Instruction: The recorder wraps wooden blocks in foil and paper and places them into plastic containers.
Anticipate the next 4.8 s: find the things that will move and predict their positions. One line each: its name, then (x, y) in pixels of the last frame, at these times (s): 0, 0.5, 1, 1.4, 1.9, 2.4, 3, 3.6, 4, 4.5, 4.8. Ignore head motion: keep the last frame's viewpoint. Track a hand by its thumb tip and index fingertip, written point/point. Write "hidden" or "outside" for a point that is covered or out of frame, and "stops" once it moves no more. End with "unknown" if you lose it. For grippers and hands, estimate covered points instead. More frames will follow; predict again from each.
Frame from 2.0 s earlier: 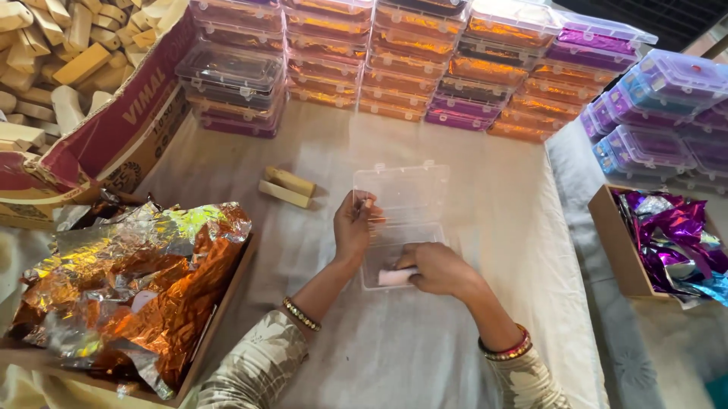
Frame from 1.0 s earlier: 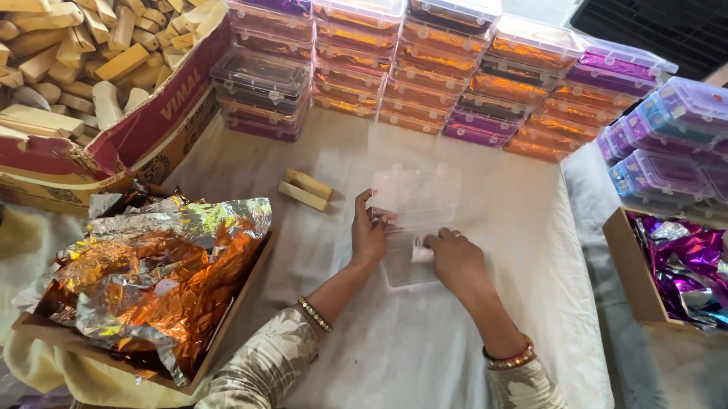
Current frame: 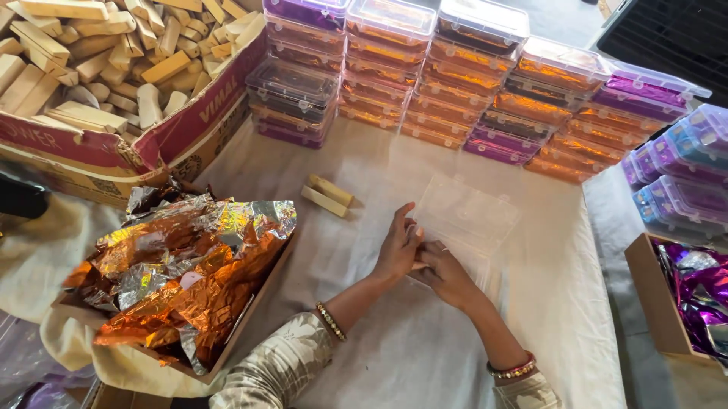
clear plastic container with hinged lid: (458, 240) (456, 243) (454, 245) (447, 240) (447, 233) (442, 226) (440, 220) stops
pale pink cloth: (419, 265) (448, 265) (440, 263) (410, 264) (418, 258) (410, 249) (408, 251) (413, 235) (425, 264) (417, 247) (429, 252)
left hand: (420, 231)/(409, 205) (407, 237)/(413, 208) (401, 231)/(399, 195) (405, 222)/(388, 193) (404, 221)/(389, 198) (402, 222)/(407, 208) (397, 227)/(402, 202) (400, 222)/(401, 199) (394, 224)/(400, 200) stops
right hand: (418, 272)/(408, 259) (467, 274)/(448, 266) (461, 268)/(448, 255) (417, 272)/(409, 257) (434, 268)/(420, 250) (412, 253)/(400, 236) (410, 254)/(402, 244) (425, 244)/(421, 231) (436, 265)/(419, 258) (428, 243)/(414, 240) (449, 261)/(435, 245)

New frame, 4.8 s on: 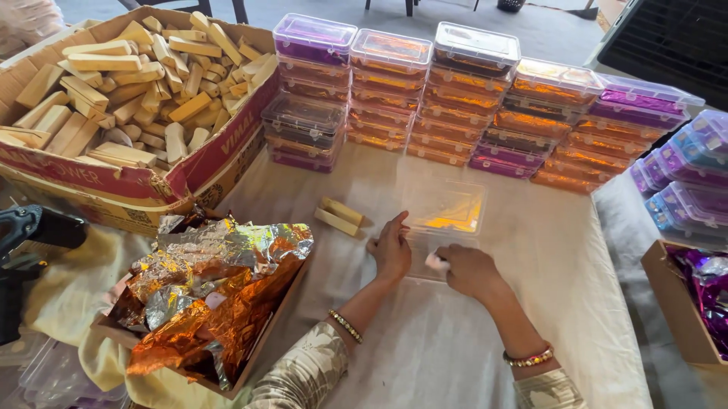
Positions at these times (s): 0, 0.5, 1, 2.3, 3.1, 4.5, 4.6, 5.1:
pale pink cloth: (437, 262) (415, 266) (441, 256) (441, 260) (435, 273) (435, 280) (443, 278) (421, 266)
right hand: (457, 271)/(442, 256) (413, 268)/(406, 259) (455, 265)/(442, 252) (453, 268)/(441, 259) (450, 279)/(438, 267) (444, 281)/(428, 270) (456, 281)/(437, 271) (425, 273)/(411, 256)

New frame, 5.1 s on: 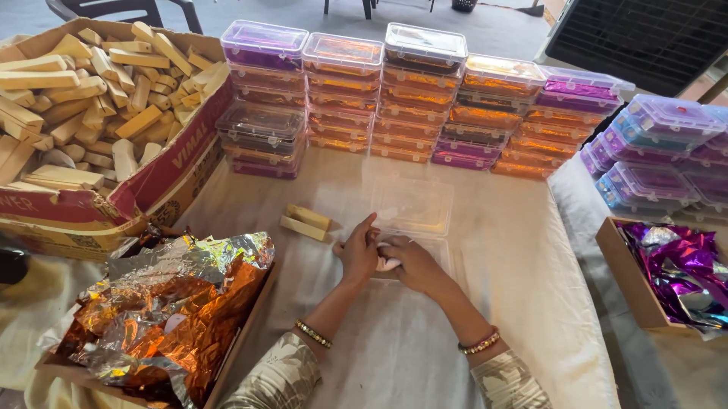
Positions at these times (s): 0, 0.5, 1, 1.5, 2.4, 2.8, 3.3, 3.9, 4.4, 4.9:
pale pink cloth: (387, 262) (408, 255) (386, 262) (399, 269) (416, 237) (456, 230) (465, 236) stops
pair of wooden blocks: (306, 223) (306, 223) (306, 223) (306, 223) (306, 223) (306, 223) (312, 217) (319, 210) (350, 219) (381, 219)
left hand: (372, 237)/(375, 217) (372, 238)/(375, 217) (371, 237)/(374, 217) (370, 238)/(374, 216) (375, 236)/(376, 220) (373, 231)/(374, 217) (319, 228)/(326, 196) (327, 225)/(314, 201) (362, 216)/(335, 189) (362, 210)/(362, 193)
right hand: (393, 270)/(379, 255) (428, 261)/(414, 250) (387, 269)/(380, 259) (413, 273)/(400, 260) (424, 257)/(422, 245) (461, 238)/(459, 215) (431, 239)/(422, 230) (411, 257)/(407, 245) (383, 258)/(386, 226) (392, 243)/(396, 214)

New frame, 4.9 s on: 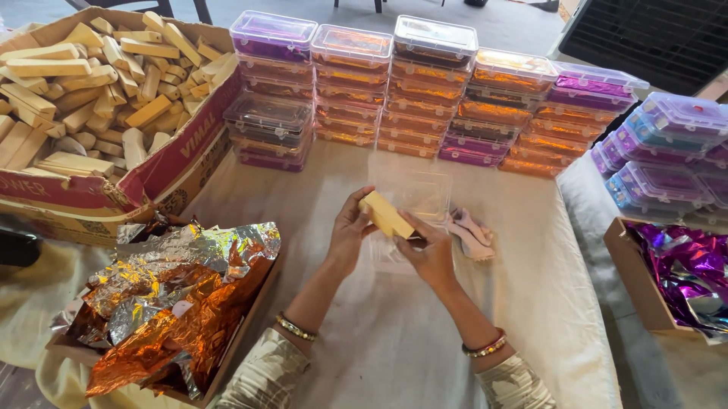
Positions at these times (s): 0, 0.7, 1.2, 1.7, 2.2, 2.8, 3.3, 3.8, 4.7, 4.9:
pair of wooden blocks: (386, 215) (387, 220) (371, 218) (341, 222) (343, 223) (343, 228) (346, 229) (353, 229) stops
left hand: (367, 206)/(367, 188) (369, 210)/(378, 193) (355, 204)/(362, 200) (332, 208)/(329, 204) (336, 218)/(341, 208) (337, 218)/(339, 216) (341, 219)/(346, 209) (348, 240)/(355, 215) stops
right hand: (396, 240)/(401, 210) (396, 240)/(402, 206) (391, 242)/(398, 209) (408, 235)/(409, 207) (396, 286)/(386, 257) (387, 254)/(385, 231) (359, 243)/(356, 217) (370, 243)/(366, 214) outside outside

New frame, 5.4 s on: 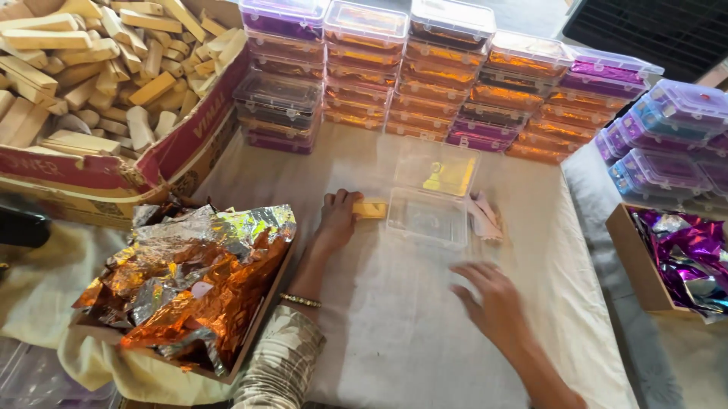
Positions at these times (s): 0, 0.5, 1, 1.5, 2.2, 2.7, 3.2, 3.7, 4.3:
clear plastic container with hinged lid: (431, 199) (431, 199) (437, 186) (434, 178) (434, 176) (439, 171) stops
pale pink cloth: (485, 218) (485, 218) (485, 218) (485, 218) (488, 209) (490, 204) (508, 216) stops
pair of wooden blocks: (365, 209) (359, 204) (359, 202) (372, 213) (375, 222) stops
left hand: (357, 217)/(361, 196) (356, 214)/(360, 193) (353, 212)/(354, 190) (360, 222)/(371, 200) (365, 229)/(377, 209) (365, 230)/(377, 209) (363, 230)/(373, 205) (356, 226)/(365, 211) (361, 216)/(365, 206)
right hand: (457, 286)/(456, 267) (375, 217)/(369, 193) (418, 231)/(409, 217) (406, 222)/(402, 199) (455, 196)/(465, 177) (483, 204)/(490, 182) (386, 236)/(383, 214) stops

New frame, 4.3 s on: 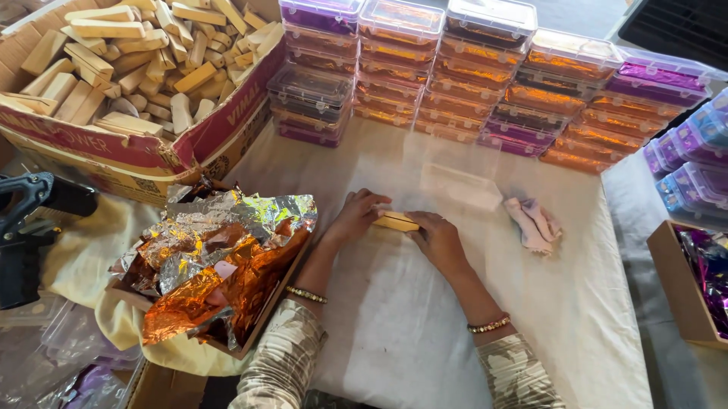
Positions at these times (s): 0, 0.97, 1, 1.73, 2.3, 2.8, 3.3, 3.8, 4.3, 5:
pale pink cloth: (533, 225) (533, 225) (533, 225) (538, 218) (535, 211) (535, 226) (550, 264) (533, 277) (529, 284) (527, 277)
pair of wooden blocks: (395, 220) (387, 203) (384, 201) (373, 195) stops
left hand: (382, 213)/(387, 204) (367, 203)/(372, 179) (364, 201)/(368, 177) (359, 192)/(345, 164) (411, 209)/(415, 181) (504, 266)/(508, 250) (521, 268)/(518, 243) (518, 287)/(537, 276) (515, 289)/(526, 284) (511, 282)/(509, 269)
right hand: (408, 234)/(407, 212) (401, 216)/(402, 196) (399, 214)/(400, 194) (507, 196)/(519, 179) (539, 230)/(544, 210) (548, 235)/(549, 226) (568, 233)/(566, 230) (533, 243)/(540, 231) (523, 247)/(517, 241) (542, 280)/(541, 254)

